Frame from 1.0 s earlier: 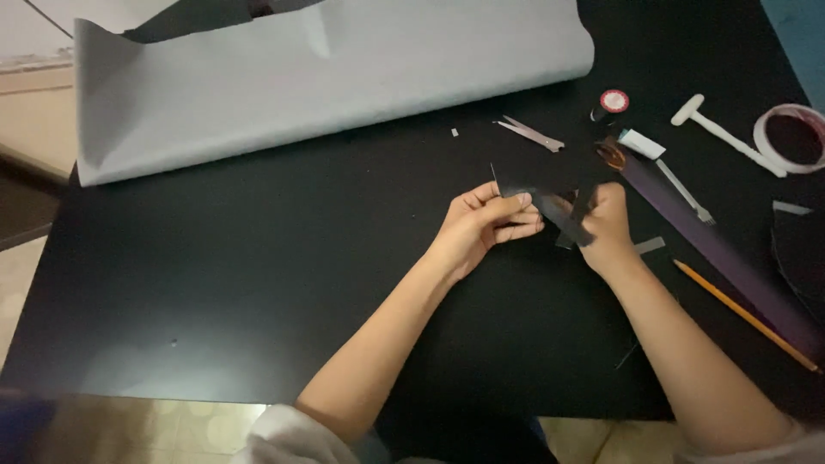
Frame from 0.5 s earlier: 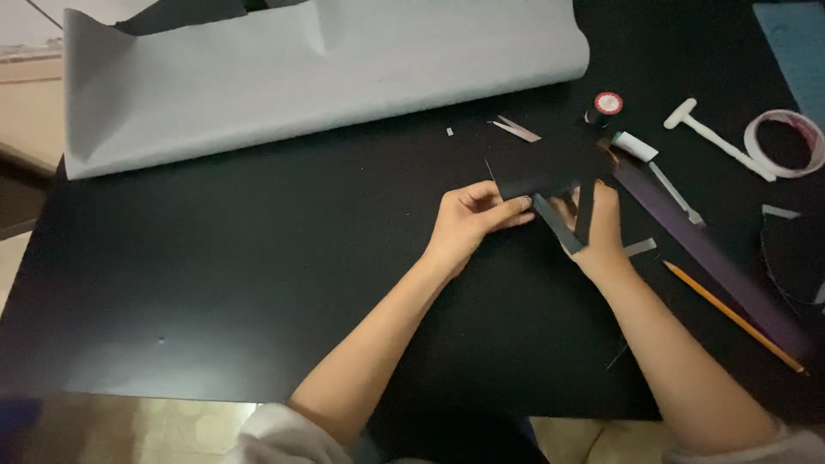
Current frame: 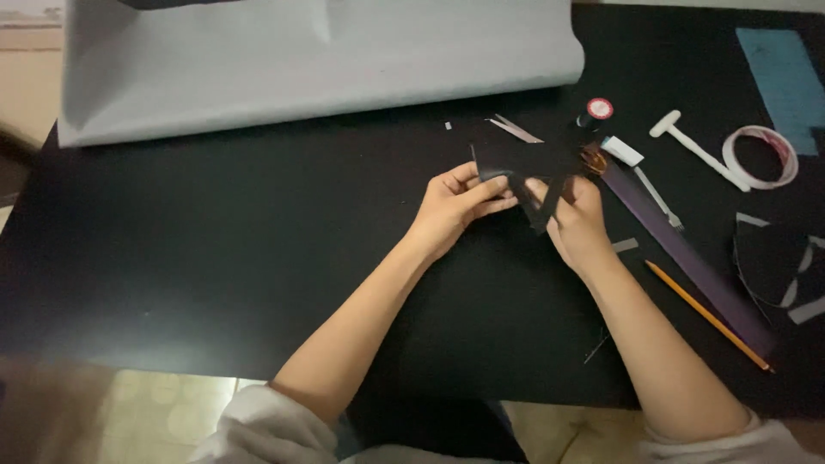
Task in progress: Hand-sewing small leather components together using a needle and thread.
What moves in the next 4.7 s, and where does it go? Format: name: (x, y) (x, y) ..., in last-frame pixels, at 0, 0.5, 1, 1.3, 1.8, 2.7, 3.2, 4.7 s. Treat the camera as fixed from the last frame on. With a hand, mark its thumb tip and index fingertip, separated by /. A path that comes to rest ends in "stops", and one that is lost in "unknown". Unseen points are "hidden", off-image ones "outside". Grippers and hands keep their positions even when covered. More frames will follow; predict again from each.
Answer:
black leather piece with straps: (526, 168) (522, 163) (510, 186) (504, 186) (499, 188) (479, 175) (509, 180) (528, 187)
sewing needle with thread: hidden (584, 177) (633, 137) hidden hidden hidden hidden hidden
left hand: (507, 181)/(508, 174) (507, 187)/(507, 174) (498, 187)/(499, 177) (493, 186)/(496, 184) (491, 190)/(488, 189) (462, 163)/(471, 160) (488, 171)/(486, 178) (508, 191)/(508, 200)
right hand: (520, 179)/(523, 180) (577, 173)/(584, 173) (632, 134)/(626, 143) (683, 123)/(683, 132) outside outside (528, 202)/(517, 183) (550, 192)/(531, 192)

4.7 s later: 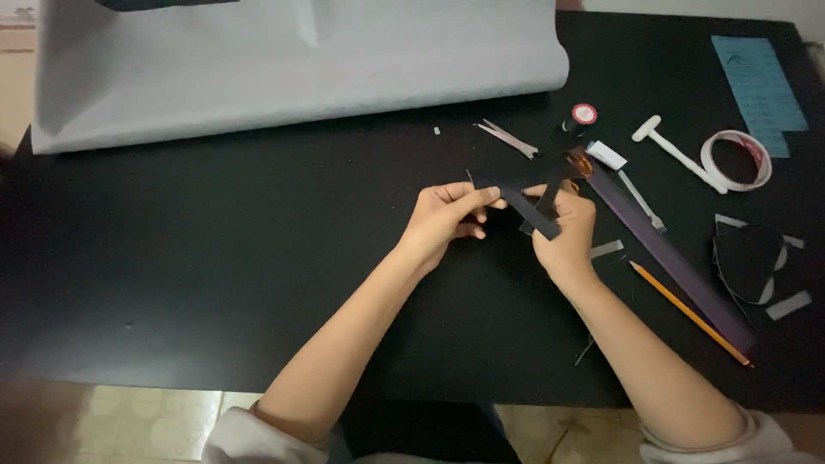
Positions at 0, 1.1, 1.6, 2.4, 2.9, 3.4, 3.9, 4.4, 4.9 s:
black leather piece with straps: (518, 188) (525, 190) (515, 192) (523, 191) (515, 190) (503, 185) (500, 190) (482, 179) (382, 132)
sewing needle with thread: hidden hidden hidden hidden hidden (554, 167) (504, 199) (539, 185) hidden
left hand: (499, 193)/(499, 201) (503, 197)/(502, 202) (497, 192)/(494, 197) (504, 198)/(502, 204) (492, 187)/(490, 191) (484, 179)/(482, 187) (506, 205)/(485, 212) (484, 185)/(472, 193) (395, 142)/(385, 165)
right hand: (539, 193)/(520, 193) (523, 188)/(516, 203) (512, 193)/(513, 190) (521, 197)/(516, 200) (515, 190)/(512, 193) (558, 165)/(555, 166) (508, 197)/(507, 204) (552, 176)/(541, 187) (674, 134)/(676, 146)

